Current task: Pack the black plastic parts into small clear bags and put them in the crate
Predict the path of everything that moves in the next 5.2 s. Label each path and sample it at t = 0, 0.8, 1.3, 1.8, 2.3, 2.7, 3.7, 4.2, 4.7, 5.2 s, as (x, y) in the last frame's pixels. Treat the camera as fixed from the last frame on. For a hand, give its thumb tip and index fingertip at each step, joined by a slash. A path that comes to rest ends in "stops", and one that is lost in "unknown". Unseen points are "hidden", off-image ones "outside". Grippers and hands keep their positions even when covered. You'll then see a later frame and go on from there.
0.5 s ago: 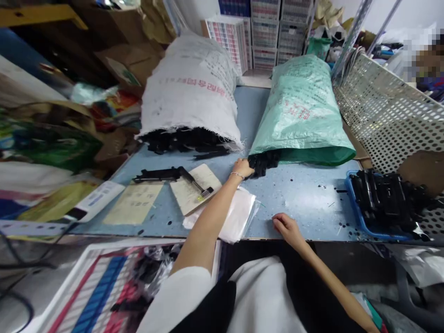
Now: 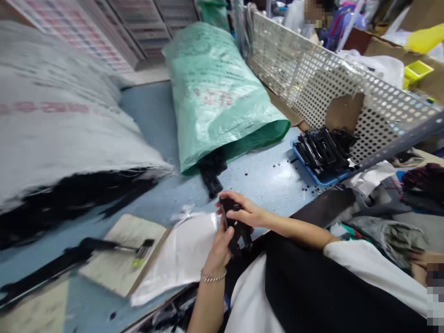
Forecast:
black plastic parts: (236, 225) (228, 205) (255, 215) stops
black plastic parts: hidden hidden (207, 163) (196, 195) (198, 208) (202, 204) (214, 224) (232, 208) (206, 217) (223, 227)
black plastic parts: hidden hidden hidden (230, 166) (230, 166) (230, 166) (230, 166) (230, 166) (230, 166) (217, 193)
left hand: (235, 223)/(232, 207) (224, 199)/(230, 194) (248, 205)/(247, 197) (215, 181)/(224, 174) (243, 205)/(228, 182) (240, 204)/(224, 187) (233, 208)/(230, 202) (223, 203)/(210, 199) unknown
right hand: (226, 212)/(218, 193) (238, 213)/(245, 214) (224, 157)/(227, 156) (247, 194)/(243, 192) (230, 197)/(225, 179) (238, 187)/(241, 193) (235, 207)/(244, 202) (223, 197)/(233, 207) (229, 209)/(237, 210) (231, 187)/(232, 189)

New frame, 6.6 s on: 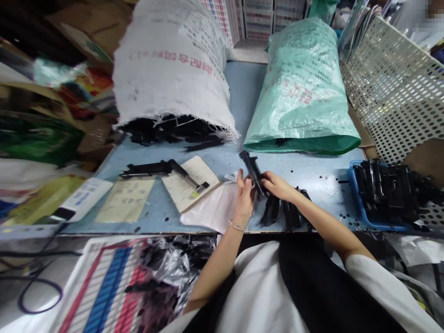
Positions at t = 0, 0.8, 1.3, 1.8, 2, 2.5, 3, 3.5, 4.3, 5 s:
black plastic parts: (302, 208) (302, 208) (302, 208) (302, 208) (302, 208) (302, 208) (308, 207) (319, 175) stops
black plastic parts: (289, 215) (289, 215) (289, 215) (289, 215) (289, 215) (289, 215) (296, 209) (308, 177) stops
black plastic parts: (253, 174) (257, 182) (279, 205) (277, 206) (277, 210) (277, 210) (276, 206) (284, 179) stops
black plastic parts: hidden hidden (280, 143) (279, 144) (269, 151) (271, 182) (265, 207) (270, 196) (249, 198) (247, 225)
left hand: (251, 182)/(245, 171) (258, 178)/(256, 171) (274, 201)/(272, 187) (271, 198)/(270, 185) (269, 190)/(257, 172) (276, 188)/(263, 170) (272, 197)/(269, 192) (265, 190)/(262, 183) (235, 207)/(237, 211) (222, 216)/(229, 196)
right hand: (263, 177)/(262, 180) (268, 202)/(272, 206) (287, 144)/(282, 136) (283, 145)/(277, 136) (269, 159)/(266, 145) (278, 167)/(277, 181) (297, 211)/(301, 199) (280, 215)/(280, 198) (256, 217)/(251, 214) (264, 223)/(257, 236)

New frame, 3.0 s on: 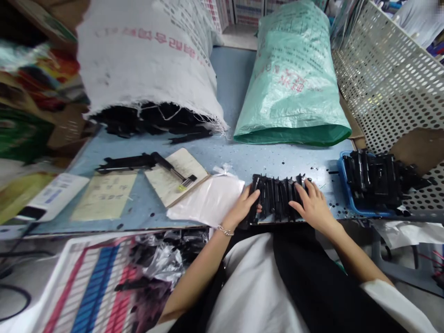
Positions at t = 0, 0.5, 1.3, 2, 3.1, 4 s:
black plastic parts: (298, 196) (310, 165) stops
black plastic parts: (286, 198) (297, 167) stops
black plastic parts: (266, 196) (275, 170) (275, 170) (275, 170) (276, 168) (243, 184)
black plastic parts: (255, 198) (261, 187) (238, 189) (237, 216) (139, 278) hidden
small clear plastic bag: hidden hidden (220, 204) (221, 200) (154, 271) hidden
left hand: (262, 188)/(259, 183) (255, 180)/(252, 174) (225, 198)/(226, 203) (211, 208)/(217, 187) (153, 281)/(154, 273) (226, 197)/(228, 197)
right hand: (288, 201)/(292, 189) (271, 205)/(271, 189) (245, 208)/(241, 205) (254, 213)/(247, 227) (277, 178)/(279, 172) (246, 197)/(245, 199)

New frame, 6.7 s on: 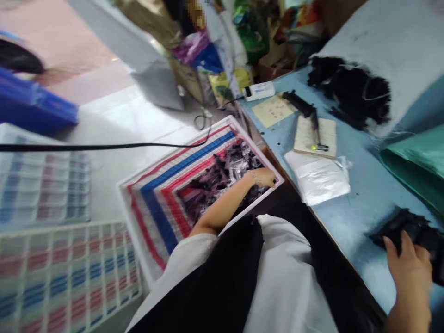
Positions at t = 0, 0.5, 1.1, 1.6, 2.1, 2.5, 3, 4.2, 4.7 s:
black plastic parts: outside outside outside outside outside outside outside (408, 234) (392, 210)
black plastic parts: hidden (418, 236) (412, 235) (413, 240) (397, 231) (412, 240) (420, 225) hidden hidden
small clear plastic bag: hidden (320, 177) (318, 181) (318, 181) (316, 180) (317, 182) (338, 192) hidden hidden
left hand: (274, 188)/(270, 188) (329, 198)/(326, 200) (331, 187)/(325, 182) (328, 188)/(328, 187) (328, 193)/(325, 191) (328, 182)/(324, 183) (329, 210)/(361, 213) unknown
right hand: (382, 235)/(402, 226) (381, 238)/(384, 238) (358, 235)/(348, 234) (360, 241)/(344, 231) (350, 233)/(341, 227) (363, 246)/(344, 232) (341, 220)/(336, 220) (389, 241)/(402, 243) (366, 223)/(354, 211)

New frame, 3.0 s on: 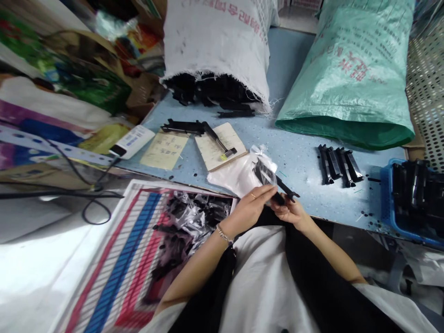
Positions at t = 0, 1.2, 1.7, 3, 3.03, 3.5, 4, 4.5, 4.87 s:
black plastic parts: (352, 166) (352, 166) (352, 166) (352, 166) (352, 166) (352, 166) (342, 164) (291, 166) (268, 166)
black plastic parts: (331, 164) (324, 165) (282, 170) (267, 188) (268, 189) (202, 219) hidden hidden hidden
small clear plastic bag: hidden hidden (251, 178) (254, 174) (257, 176) (218, 216) hidden hidden hidden
right hand: (279, 195)/(276, 197) (322, 177)/(330, 170) (289, 186)/(281, 181) (274, 185)/(264, 194) (274, 184)/(265, 193) (310, 186)/(310, 174) (338, 177)/(340, 173) (294, 182)/(288, 179) (274, 180)/(272, 181)

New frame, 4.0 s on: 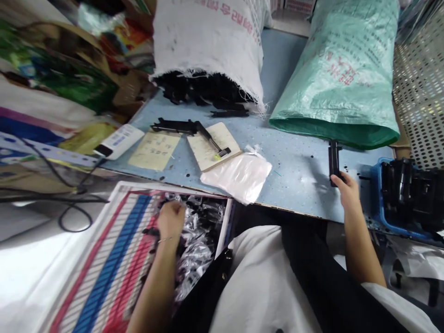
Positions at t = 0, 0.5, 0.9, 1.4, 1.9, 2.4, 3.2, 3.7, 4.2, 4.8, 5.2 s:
green woven sack: (341, 72) (341, 72) (341, 72) (341, 72) (341, 72) (341, 72) (347, 66) (356, 64) (356, 85) (343, 96) (346, 94)
black plastic parts: (334, 163) (284, 166) (261, 165) (271, 181) (260, 186) (198, 226) hidden hidden hidden hidden hidden
small clear plastic bag: (237, 177) (244, 176) (242, 178) (245, 178) (256, 177) (208, 222) hidden hidden hidden hidden hidden
right hand: (331, 176)/(332, 172) (288, 181)/(282, 179) (268, 179)/(266, 180) (282, 192)/(272, 193) (273, 190)/(267, 197) (276, 203)/(270, 194) (385, 77)/(384, 83) (330, 120)/(326, 136) (366, 126)/(366, 122) (320, 151)/(335, 138) (321, 147)/(335, 133)

